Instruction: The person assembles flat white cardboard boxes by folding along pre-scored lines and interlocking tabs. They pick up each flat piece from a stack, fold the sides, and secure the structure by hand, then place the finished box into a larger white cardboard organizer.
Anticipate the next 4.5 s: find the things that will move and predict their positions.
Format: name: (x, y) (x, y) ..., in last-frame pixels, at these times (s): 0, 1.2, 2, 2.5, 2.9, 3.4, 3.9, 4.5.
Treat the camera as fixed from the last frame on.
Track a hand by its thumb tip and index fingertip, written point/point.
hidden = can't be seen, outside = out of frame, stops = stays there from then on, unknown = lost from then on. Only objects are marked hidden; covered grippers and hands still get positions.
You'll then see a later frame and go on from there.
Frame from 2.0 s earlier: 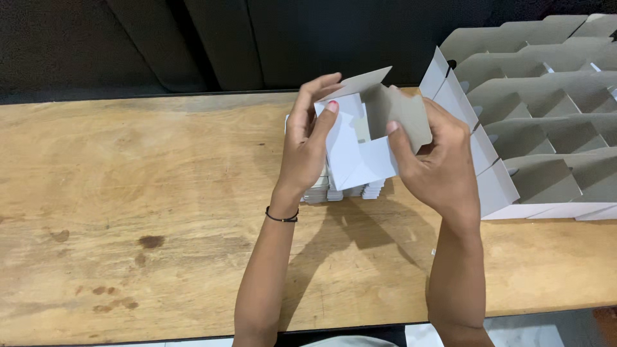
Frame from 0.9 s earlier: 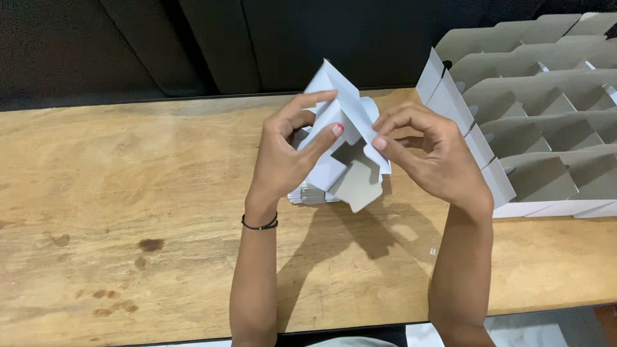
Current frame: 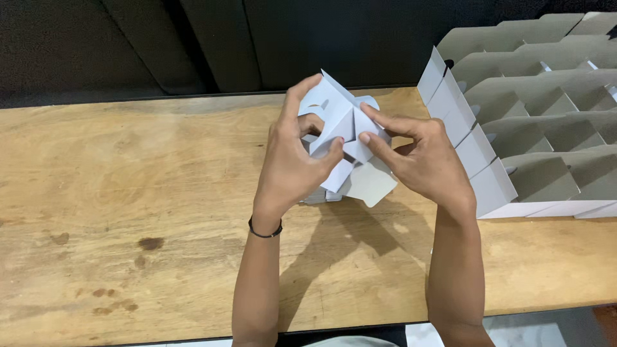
white cardboard box with oval window: (345, 138) (352, 138) (351, 144) (358, 140) (356, 137) (348, 130) (345, 123) (345, 121)
left hand: (341, 142)/(322, 81) (347, 132)/(331, 101) (348, 122)/(352, 105) (361, 127)/(366, 113) (364, 129)/(368, 116) (351, 119)/(354, 100) (355, 118)/(354, 99) (347, 114)/(344, 95)
right hand: (363, 141)/(361, 112) (366, 138)/(370, 111) (369, 127)/(361, 115) (370, 118)/(368, 110) (370, 123)/(373, 113) (371, 120)/(371, 109) (371, 115)/(370, 109) (375, 118)/(376, 112)

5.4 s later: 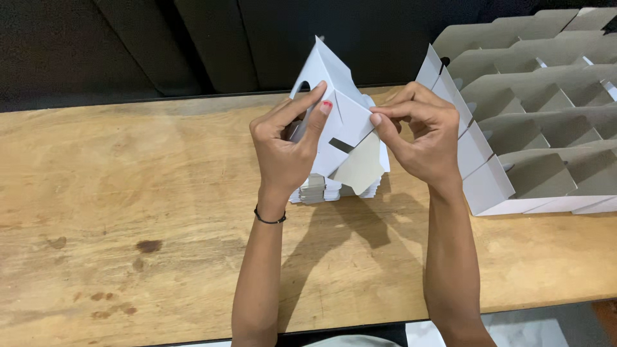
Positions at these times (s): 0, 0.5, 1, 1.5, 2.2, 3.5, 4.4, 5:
white cardboard box with oval window: (337, 116) (337, 115) (325, 101) (338, 92) (348, 88) (357, 98) (362, 105) (366, 95)
left hand: (328, 108)/(325, 89) (326, 107)/(323, 88) (289, 96)/(282, 74) (325, 102)/(283, 68) (350, 118)/(310, 71) (346, 116)/(329, 73) (366, 131)/(329, 82) (381, 129)/(335, 92)
right hand: (372, 119)/(372, 113) (377, 118)/(375, 112) (388, 127)/(377, 82) (372, 115)/(361, 84) (374, 112)/(382, 87) (375, 116)/(373, 102) (383, 109)/(389, 81) (405, 89)/(407, 60)

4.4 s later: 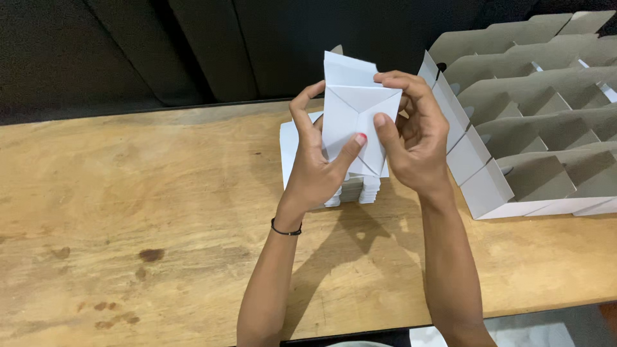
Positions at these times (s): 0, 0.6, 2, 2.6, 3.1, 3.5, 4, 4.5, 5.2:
white cardboard box with oval window: (359, 114) (363, 103) (349, 92) (322, 87) (310, 85) (308, 87) (307, 89) (362, 81) (302, 94)
left hand: (363, 139)/(326, 91) (378, 136)/(333, 101) (373, 135)/(313, 106) (341, 124)/(275, 107) (333, 123)/(264, 111) (319, 127)/(262, 107) (301, 123)/(251, 103) (351, 178)/(340, 143) (290, 146)/(289, 87)
right hand: (379, 117)/(384, 90) (400, 98)/(402, 69) (394, 102)/(390, 77) (372, 117)/(365, 81) (373, 122)/(362, 85) (371, 120)/(357, 86) (400, 104)/(384, 72) (415, 121)/(357, 96) (325, 190)/(367, 85)

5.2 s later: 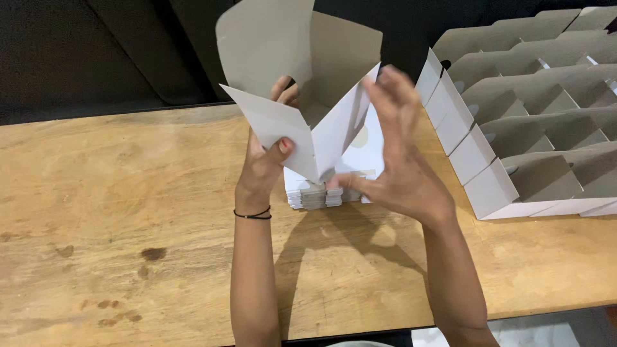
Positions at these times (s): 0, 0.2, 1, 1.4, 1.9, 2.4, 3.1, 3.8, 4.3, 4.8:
white cardboard box with oval window: (301, 94) (294, 98) (434, 57) (430, 80) (426, 75) (423, 69) (411, 67) stops
white cardboard box with oval window: (345, 154) (345, 154) (345, 154) (345, 154) (345, 154) (345, 154) (345, 154) (346, 136) (332, 87) (336, 79)
left hand: (289, 148)/(288, 87) (283, 152)/(287, 91) (327, 129)/(323, 104) (354, 157)/(350, 136) (352, 156)/(349, 137) (348, 150)/(349, 135) (348, 149)/(349, 135) (318, 137)/(306, 113) (310, 108)/(313, 104) (321, 107)/(329, 97)
right hand: (324, 191)/(365, 85) (345, 159)/(361, 103) (428, 94)/(422, 86) (416, 108)/(411, 97) (416, 101)/(411, 88) (414, 95)/(409, 82) (394, 88)/(397, 85) (380, 126)/(382, 135) (377, 93)/(412, 58) (333, 107)/(360, 88)

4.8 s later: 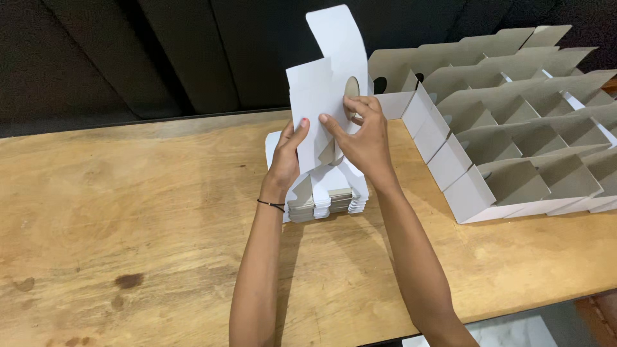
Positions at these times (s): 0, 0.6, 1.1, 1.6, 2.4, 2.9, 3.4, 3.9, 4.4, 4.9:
white cardboard box with oval window: (328, 94) (331, 105) (332, 125) (333, 109) (329, 114) (333, 116) (318, 100) (318, 85) (311, 98) (286, 118)
left hand: (308, 121)/(315, 110) (334, 154)/(343, 139) (342, 174)/(312, 91) (313, 141)/(298, 121) (268, 112)/(287, 124) (259, 113)/(278, 136) (243, 103)/(272, 116) (257, 109)/(272, 105) (330, 126)/(261, 90) (277, 130)/(297, 122)
right hand: (320, 121)/(345, 101) (323, 162)/(344, 118) (331, 190)/(325, 107) (338, 146)/(353, 112) (385, 84)/(359, 93) (396, 91)/(378, 108) (375, 107)/(366, 130) (377, 109)/(367, 124) (338, 124)/(321, 108) (307, 154)/(293, 119)

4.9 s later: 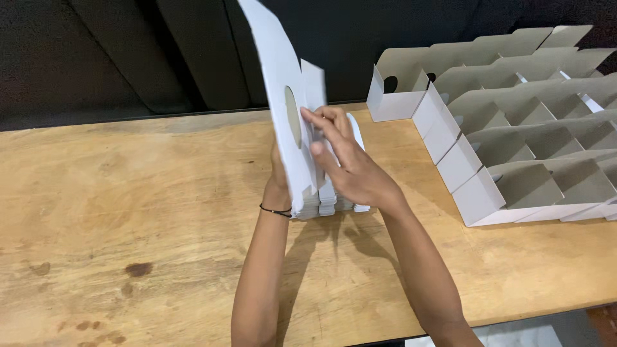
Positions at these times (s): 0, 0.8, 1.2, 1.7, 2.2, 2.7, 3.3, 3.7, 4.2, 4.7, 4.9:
white cardboard box with oval window: (294, 114) (281, 117) (273, 123) (274, 115) (311, 119) (333, 122) (321, 147) (337, 137) (348, 130) (361, 105) (367, 101)
left hand: (285, 126)/(306, 118) (274, 120)/(295, 109) (266, 146)/(282, 138) (282, 104)/(301, 96) (288, 105)/(303, 95) (345, 179)/(307, 79) (297, 120)/(284, 75) (332, 132)/(334, 111) (347, 213)/(343, 133) (340, 147)/(350, 134) (338, 143)/(349, 137)
right hand: (313, 149)/(300, 114) (286, 165)/(290, 120) (268, 191)/(285, 146) (293, 196)/(287, 148) (313, 199)/(313, 147) (342, 165)/(338, 109) (353, 150)/(343, 145) (346, 163)/(359, 152) (367, 138)/(363, 106) (361, 138)/(349, 127) (357, 145)/(353, 127)

